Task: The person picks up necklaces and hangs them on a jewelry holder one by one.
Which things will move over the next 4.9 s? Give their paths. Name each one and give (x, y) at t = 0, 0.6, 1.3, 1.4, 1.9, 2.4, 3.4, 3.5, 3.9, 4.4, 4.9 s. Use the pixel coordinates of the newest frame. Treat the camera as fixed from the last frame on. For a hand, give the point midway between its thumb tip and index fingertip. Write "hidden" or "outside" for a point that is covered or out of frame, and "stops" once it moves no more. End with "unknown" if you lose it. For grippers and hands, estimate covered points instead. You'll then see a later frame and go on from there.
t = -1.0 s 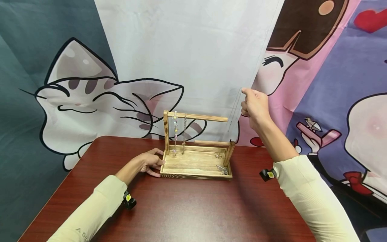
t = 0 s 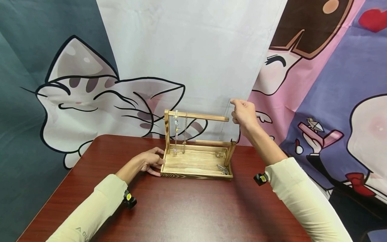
long thin silver necklace: (225, 122) (216, 125) (203, 128) (201, 128) (193, 131) stops
right hand: (235, 105) (220, 108) (204, 110) (202, 110) (194, 115) (195, 121) (198, 161) (200, 163) (206, 163) (196, 163) (185, 162)

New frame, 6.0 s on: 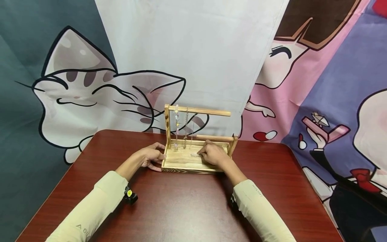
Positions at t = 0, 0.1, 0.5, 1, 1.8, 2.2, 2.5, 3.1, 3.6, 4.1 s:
silver chain necklace with charms: (196, 155) (196, 155) (197, 155) (196, 154) (203, 153) (206, 151) (205, 150) (211, 143) (215, 135) (221, 125)
right hand: (199, 154) (200, 155) (198, 152) (197, 155) (202, 148) (203, 147) (206, 143) (213, 132) (218, 121) (225, 109)

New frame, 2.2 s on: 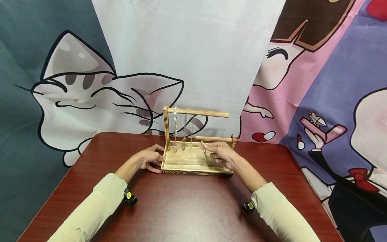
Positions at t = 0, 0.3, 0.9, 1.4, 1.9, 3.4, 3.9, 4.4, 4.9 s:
silver chain necklace with charms: (204, 152) (204, 151) (209, 144) (214, 136) (220, 126) (231, 119) (227, 123) (221, 122) (213, 124)
right hand: (202, 148) (205, 144) (212, 133) (217, 122) (223, 110) (233, 104) (229, 109) (224, 108) (214, 110)

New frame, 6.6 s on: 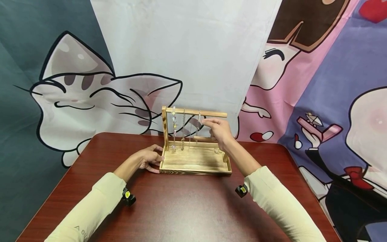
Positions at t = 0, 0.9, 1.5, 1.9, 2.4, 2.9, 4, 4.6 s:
short gold pendant necklace: (217, 151) hidden hidden hidden hidden (219, 153) (195, 158) (198, 158)
right hand: (201, 121) (198, 140) (201, 153) (207, 154) (206, 157) (203, 156) (198, 161) (207, 161)

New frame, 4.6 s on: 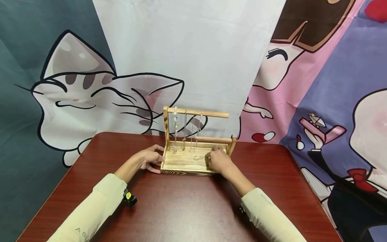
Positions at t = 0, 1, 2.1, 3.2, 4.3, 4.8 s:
short gold pendant necklace: (199, 158) (199, 157) (197, 158) (199, 157) (207, 157) (216, 142)
right hand: (208, 161) (206, 156) (199, 157) (200, 155) (210, 147) (220, 131)

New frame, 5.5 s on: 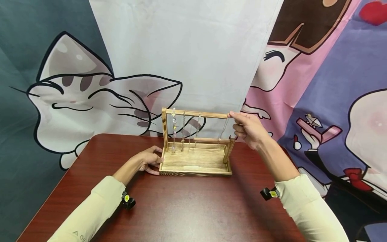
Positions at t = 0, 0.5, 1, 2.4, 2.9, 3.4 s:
short gold pendant necklace: (224, 128) (233, 119) (232, 117) (219, 124) (213, 124) (205, 124)
right hand: (229, 115) (238, 104) (236, 103) (222, 110) (213, 112) (206, 114)

